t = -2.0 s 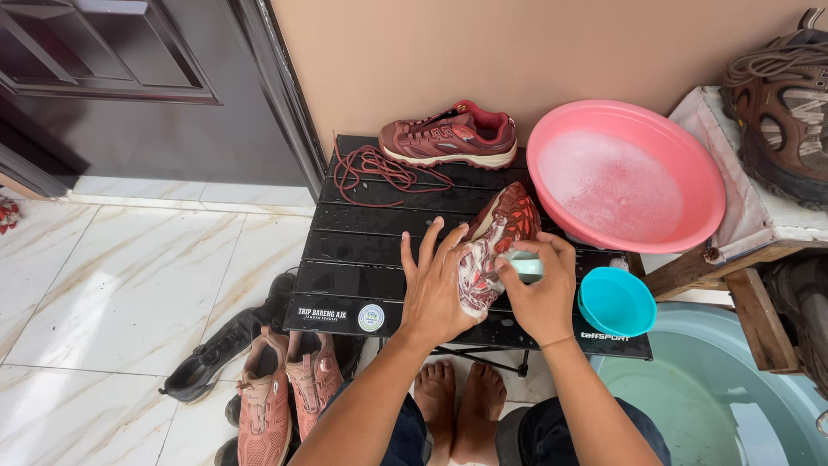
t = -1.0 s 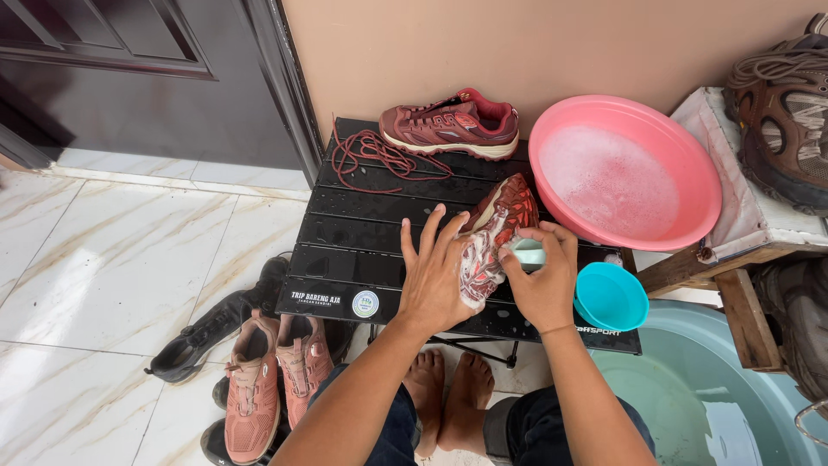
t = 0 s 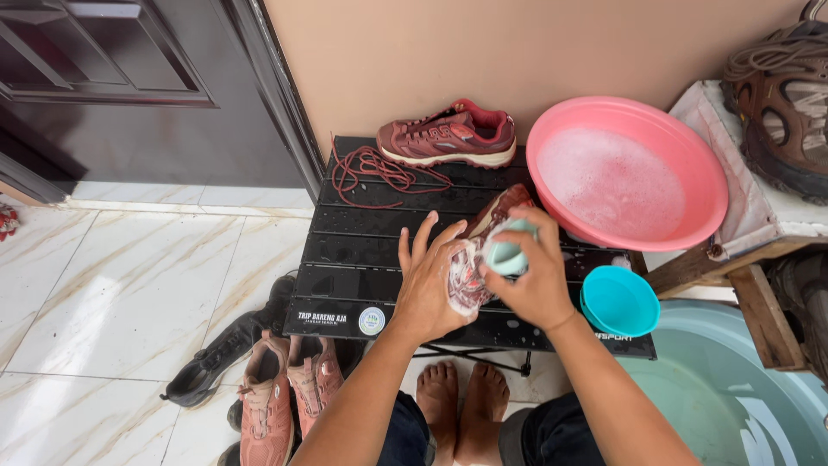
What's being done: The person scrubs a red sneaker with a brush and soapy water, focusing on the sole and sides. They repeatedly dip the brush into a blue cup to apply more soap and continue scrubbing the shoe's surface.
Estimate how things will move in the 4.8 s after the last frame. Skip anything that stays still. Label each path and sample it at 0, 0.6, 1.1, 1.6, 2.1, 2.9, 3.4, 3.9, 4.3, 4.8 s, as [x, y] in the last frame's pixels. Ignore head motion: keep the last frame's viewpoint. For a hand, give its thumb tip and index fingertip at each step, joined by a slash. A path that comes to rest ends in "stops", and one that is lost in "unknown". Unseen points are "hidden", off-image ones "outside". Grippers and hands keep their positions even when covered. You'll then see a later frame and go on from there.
red sneaker: [485, 246] [491, 241] [509, 240] [499, 249] [497, 263] [498, 261] [502, 251] [496, 245] [495, 247] [492, 253]
mint green scrub brush: [507, 251] [479, 270] [471, 275] [482, 263] [622, 284] [611, 289] [486, 277] [481, 268] [472, 292] [491, 289]
right hand: [483, 265]/[497, 242] [456, 289]/[463, 265] [450, 293]/[454, 270] [464, 274]/[475, 246] [595, 283]/[615, 267] [599, 295]/[607, 276] [480, 289]/[475, 265] [461, 274]/[477, 251] [447, 307]/[452, 285] [465, 301]/[477, 279]

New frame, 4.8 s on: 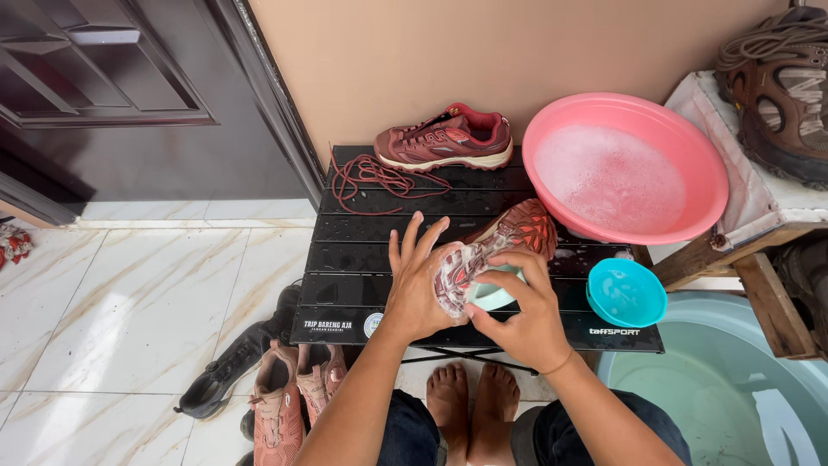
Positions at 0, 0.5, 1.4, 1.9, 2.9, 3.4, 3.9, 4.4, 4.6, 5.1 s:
mint green scrub brush: [493, 289] [499, 282] [529, 258] [512, 267] [494, 282] [503, 283] [511, 274] [511, 280] [526, 265] [529, 265]
left hand: [478, 311]/[462, 248] [480, 302]/[463, 249] [497, 297]/[464, 247] [483, 305]/[457, 247] [477, 294]/[465, 243] [494, 299]/[470, 246] [488, 305]/[465, 245] [487, 302]/[469, 246] [493, 308]/[469, 249] [493, 310]/[468, 249]
right hand: [468, 302]/[478, 279] [472, 292]/[482, 275] [508, 261]/[532, 242] [493, 272]/[522, 269] [473, 298]/[501, 295] [484, 293]/[502, 288] [495, 283]/[513, 295] [487, 286]/[498, 287] [509, 265]/[530, 280] [510, 265]/[528, 275]

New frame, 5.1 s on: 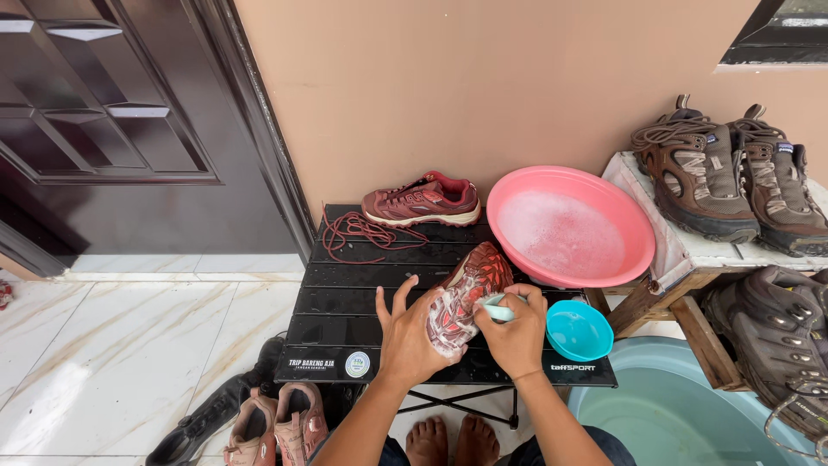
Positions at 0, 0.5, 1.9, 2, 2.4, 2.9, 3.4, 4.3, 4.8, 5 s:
red sneaker: [467, 295] [470, 296] [463, 303] [466, 294] [467, 293] [469, 295] [455, 298] [449, 300] [446, 300] [460, 290]
mint green scrub brush: [495, 308] [490, 309] [484, 282] [493, 297] [489, 329] stops
blue plastic cup: [578, 330] [578, 330] [578, 330] [578, 330] [578, 330] [574, 328] [501, 286] [474, 262] [472, 261] [523, 287]
left hand: [464, 349]/[442, 293] [462, 348]/[445, 294] [454, 352]/[437, 288] [451, 351]/[439, 288] [452, 343]/[434, 287] [458, 342]/[439, 284] [464, 336]/[433, 280] [462, 332]/[433, 280] [462, 332]/[433, 279] [457, 337]/[433, 278]
right hand: [479, 308]/[495, 317] [476, 309]/[497, 323] [470, 290]/[484, 293] [477, 301]/[496, 309] [473, 344]/[487, 322] [550, 347]/[590, 304] [493, 318]/[503, 253] [478, 298]/[468, 232] [475, 296]/[467, 233] [512, 314]/[534, 255]

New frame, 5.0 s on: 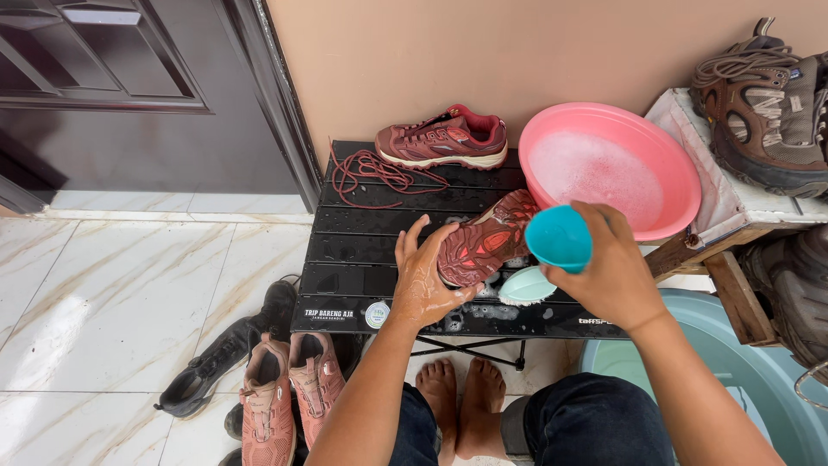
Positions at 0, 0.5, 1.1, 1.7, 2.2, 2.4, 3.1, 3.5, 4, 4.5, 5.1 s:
red sneaker: [488, 239] [483, 238] [481, 237] [458, 226] [472, 232] [474, 232] [478, 241] [469, 244] stops
blue plastic cup: [559, 238] [599, 287] [601, 284] [596, 283] [557, 263] stops
thin metal pick: hidden hidden hidden hidden hidden [615, 279] [493, 253] [478, 259] [469, 266] [454, 273] [456, 279]
left hand: [482, 289]/[458, 226] [453, 292]/[450, 230] [445, 290]/[451, 231] [453, 270]/[417, 214] [463, 283]/[436, 227] [464, 292]/[439, 229] [467, 299]/[444, 238] [449, 302]/[443, 240] [457, 297]/[445, 238] [453, 299]/[444, 236] [445, 305]/[442, 236]
right hand: [545, 267]/[572, 203] [580, 317]/[616, 261] [590, 311]/[626, 267] [573, 312]/[609, 252] [600, 278]/[610, 259] [604, 284]/[613, 272] [487, 253]/[489, 254] [479, 263]/[482, 262] [474, 269]/[472, 265] [462, 274]/[457, 277] [463, 281]/[475, 295]

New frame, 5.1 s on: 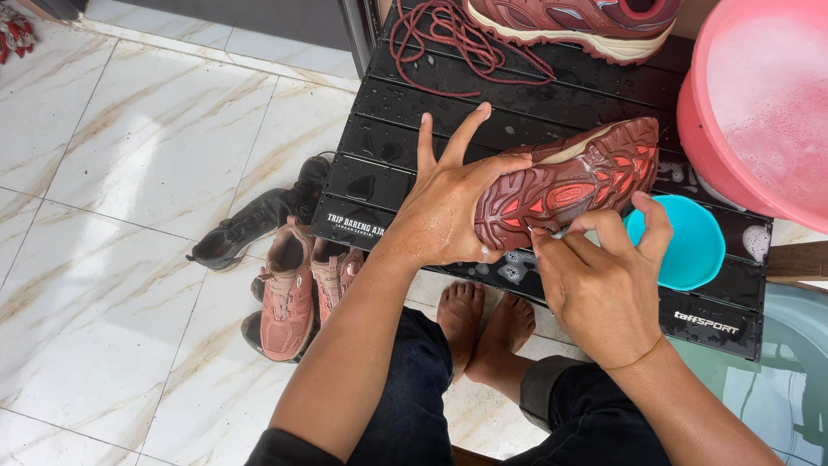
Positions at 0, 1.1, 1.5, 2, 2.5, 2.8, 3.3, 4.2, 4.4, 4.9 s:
thin metal pick: [530, 229] [566, 232] [544, 230] [556, 243] [543, 233] [564, 238] [528, 229] [561, 243] [527, 229] hidden
left hand: [503, 253]/[528, 162] [510, 248]/[535, 160] [520, 255]/[535, 160] [517, 257]/[533, 160] [519, 254]/[535, 162] [516, 256]/[536, 159] [507, 252]/[540, 165] stops
right hand: [540, 235]/[551, 259] [579, 239]/[580, 238] [554, 234]/[553, 243] [569, 249]/[569, 258] [555, 236]/[560, 250] [581, 249]/[578, 251] [543, 230]/[541, 240] [576, 249]/[571, 241] [531, 230]/[528, 229] [531, 231]/[532, 244]

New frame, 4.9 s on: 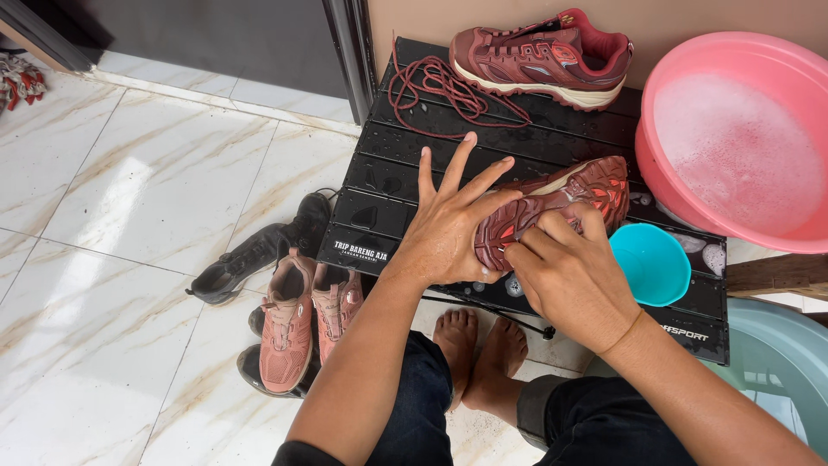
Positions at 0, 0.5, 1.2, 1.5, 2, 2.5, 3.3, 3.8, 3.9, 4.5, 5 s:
red sneaker: [551, 207] [552, 208] [551, 215] [551, 214] [551, 213] [547, 216] [566, 206] [565, 199] [564, 194] [567, 203] [552, 214]
thin metal pick: hidden hidden [556, 263] [513, 260] [517, 263] [521, 266] [525, 239] [527, 223] [526, 212] hidden hidden
right hand: [518, 252]/[519, 263] [536, 256]/[531, 260] [560, 268]/[559, 265] [517, 262]/[515, 267] [510, 263]/[521, 288] [533, 276]/[536, 282] [518, 254]/[507, 232] [525, 227]/[521, 225] [525, 217]/[522, 213] [508, 230]/[513, 245] [513, 265]/[508, 279]

